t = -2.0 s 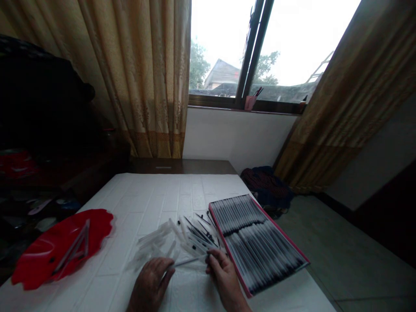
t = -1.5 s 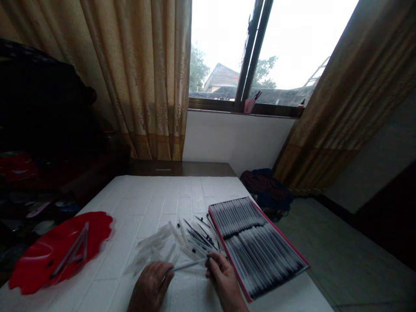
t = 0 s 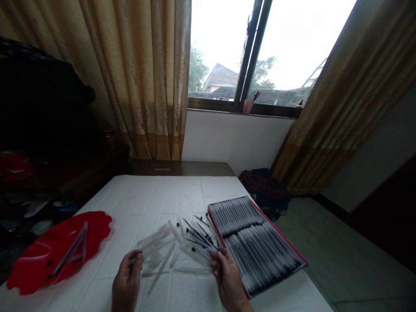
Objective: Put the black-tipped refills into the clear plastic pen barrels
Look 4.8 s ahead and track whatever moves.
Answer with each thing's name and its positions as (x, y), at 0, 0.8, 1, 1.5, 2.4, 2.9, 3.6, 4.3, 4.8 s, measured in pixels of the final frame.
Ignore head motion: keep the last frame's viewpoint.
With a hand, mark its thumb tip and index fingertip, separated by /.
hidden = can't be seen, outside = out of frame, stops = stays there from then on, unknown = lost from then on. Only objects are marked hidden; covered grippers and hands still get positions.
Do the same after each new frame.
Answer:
black-tipped refill: (205, 246) (214, 234) hidden hidden hidden hidden hidden hidden hidden
clear pen barrel: (191, 270) (191, 270) (191, 270) (191, 270) (184, 272) (180, 278) (190, 269) stops
left hand: (141, 257)/(140, 253) (158, 264)/(155, 259) (163, 268)/(162, 260) (172, 278)/(174, 265) (170, 276)/(172, 270) (171, 281)/(171, 280) (159, 258)/(161, 249) (160, 267)/(163, 259) (159, 266)/(160, 258)
right hand: (217, 250)/(219, 250) (219, 249)/(215, 245) (210, 253)/(205, 253) (203, 254)/(199, 262) (199, 268)/(194, 266) (191, 283)/(190, 293) (201, 258)/(199, 261) (225, 257)/(219, 254) (252, 268)/(250, 267)

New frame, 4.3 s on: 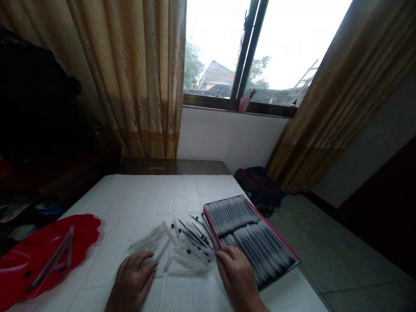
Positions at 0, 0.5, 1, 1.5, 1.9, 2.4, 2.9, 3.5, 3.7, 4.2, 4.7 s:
clear pen barrel: hidden hidden (243, 266) (174, 287) (173, 269) (179, 274) (178, 277) stops
black-tipped refill: hidden hidden hidden (175, 287) (175, 268) (180, 274) (179, 277) stops
left hand: (154, 273)/(157, 263) (152, 271)/(154, 262) (152, 272)/(154, 263) (166, 292)/(167, 264) (160, 285)/(163, 273) (165, 286)/(167, 276) (165, 287)/(167, 280) (166, 288)/(168, 284) stops
right hand: (221, 258)/(215, 256) (248, 268)/(246, 267) (241, 260)/(239, 264) (190, 292)/(187, 292) (198, 266)/(196, 261) (196, 263)/(195, 275) (196, 271)/(194, 271) (199, 264)/(195, 278) (197, 267)/(195, 277) (197, 273)/(195, 262) (197, 270)/(194, 272)

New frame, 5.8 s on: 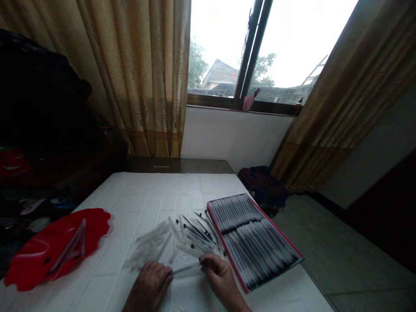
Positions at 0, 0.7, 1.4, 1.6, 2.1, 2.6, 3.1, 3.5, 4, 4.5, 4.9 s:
clear pen barrel: (184, 269) (181, 266) (184, 264) (169, 259) (168, 257) (180, 267) (182, 270) (187, 267) stops
black-tipped refill: (185, 269) (182, 265) (186, 263) (207, 244) (207, 238) hidden hidden hidden hidden hidden hidden
left hand: (171, 279)/(173, 275) (170, 277)/(172, 271) (170, 276)/(172, 270) (163, 270)/(165, 261) (161, 270)/(163, 259) (170, 277)/(172, 268) (166, 280)/(168, 277) (163, 264)/(163, 256) (164, 267)/(165, 255) (163, 270)/(165, 258) (162, 269)/(164, 259)
right hand: (202, 266)/(200, 263) (206, 248)/(203, 248) (207, 251)/(205, 255) (223, 239)/(222, 241) (214, 241)/(216, 239) (192, 255)/(189, 262) (205, 251)/(200, 257) (197, 253)/(196, 252) (201, 254)/(199, 245) (253, 258)/(248, 259) (257, 264)/(255, 267)

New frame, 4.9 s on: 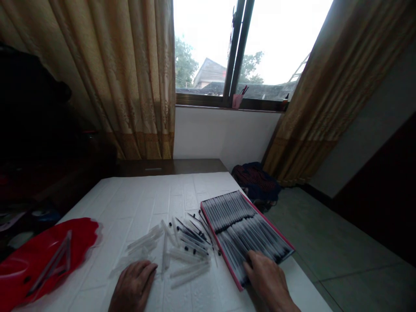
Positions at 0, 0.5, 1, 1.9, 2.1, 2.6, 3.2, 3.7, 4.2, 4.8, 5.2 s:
clear pen barrel: (247, 261) (173, 283) (175, 275) (176, 275) (177, 275) (177, 275) (177, 275) (177, 275) (177, 274) (174, 275) (173, 273)
black-tipped refill: hidden (174, 283) (176, 275) (177, 275) (177, 275) (178, 275) (177, 275) (178, 274) (178, 274) (174, 274) (174, 272)
left hand: (153, 276)/(156, 266) (163, 287)/(162, 264) (160, 285)/(161, 279) (161, 284)/(162, 281) (162, 286)/(163, 282) (162, 285)/(162, 283) (163, 286)/(163, 282) (162, 286)/(163, 283) (162, 285)/(163, 284) stops
right hand: (251, 261)/(248, 264) (194, 284)/(188, 288) (196, 260)/(193, 275) (194, 271)/(191, 262) (195, 267)/(191, 280) (193, 271)/(189, 264) (194, 269)/(191, 259) (194, 270)/(190, 267) (193, 268)/(190, 270) (203, 253)/(200, 251) (200, 250)/(195, 248)

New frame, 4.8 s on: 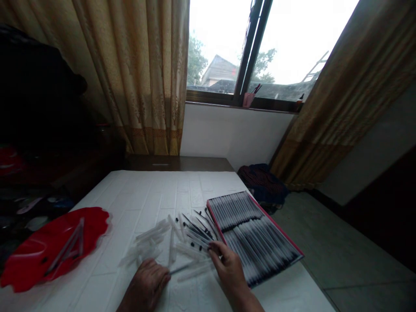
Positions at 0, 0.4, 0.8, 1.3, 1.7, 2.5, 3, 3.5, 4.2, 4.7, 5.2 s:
clear pen barrel: (180, 268) (180, 266) (182, 266) (171, 256) (171, 259) (183, 270) (190, 266) stops
black-tipped refill: (181, 267) (181, 265) (184, 265) (212, 226) (213, 226) hidden hidden hidden hidden hidden hidden
left hand: (168, 278)/(171, 276) (167, 277)/(170, 274) (168, 277)/(170, 273) (162, 269)/(162, 261) (164, 273)/(164, 264) (169, 282)/(170, 278) (164, 253)/(164, 247) (162, 261)/(165, 249) (159, 263)/(163, 250) stops
right hand: (210, 250)/(207, 247) (207, 246)/(202, 244) (198, 255)/(196, 261) (226, 232)/(226, 232) (218, 236)/(217, 233) (197, 258)/(195, 267) (212, 241)/(209, 237) (218, 246)/(214, 241) (264, 263)/(261, 267) (260, 268)/(257, 263) (258, 261)/(253, 262)

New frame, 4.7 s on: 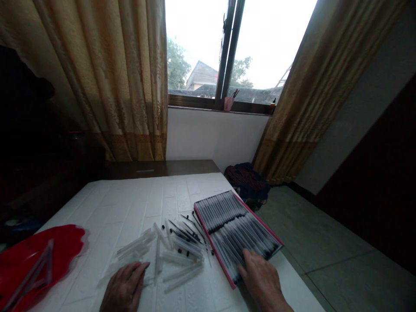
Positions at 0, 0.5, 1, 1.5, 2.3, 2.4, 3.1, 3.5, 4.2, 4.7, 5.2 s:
clear pen with black refill: hidden (243, 256) (179, 276) (165, 280) (166, 271) (167, 270) (167, 271) (166, 273) (167, 274) (163, 275) (165, 269)
left hand: (143, 278)/(147, 264) (142, 278)/(148, 264) (159, 294)/(161, 273) unknown
right hand: (245, 265)/(242, 260) (243, 258)/(239, 260) (198, 276)/(192, 277) (189, 262)/(187, 274) (190, 260)/(187, 259) (190, 260)/(187, 260) (190, 261)/(187, 260) (190, 262)/(187, 261) (189, 262)/(186, 261) (191, 261)/(188, 258) (187, 253)/(184, 252)

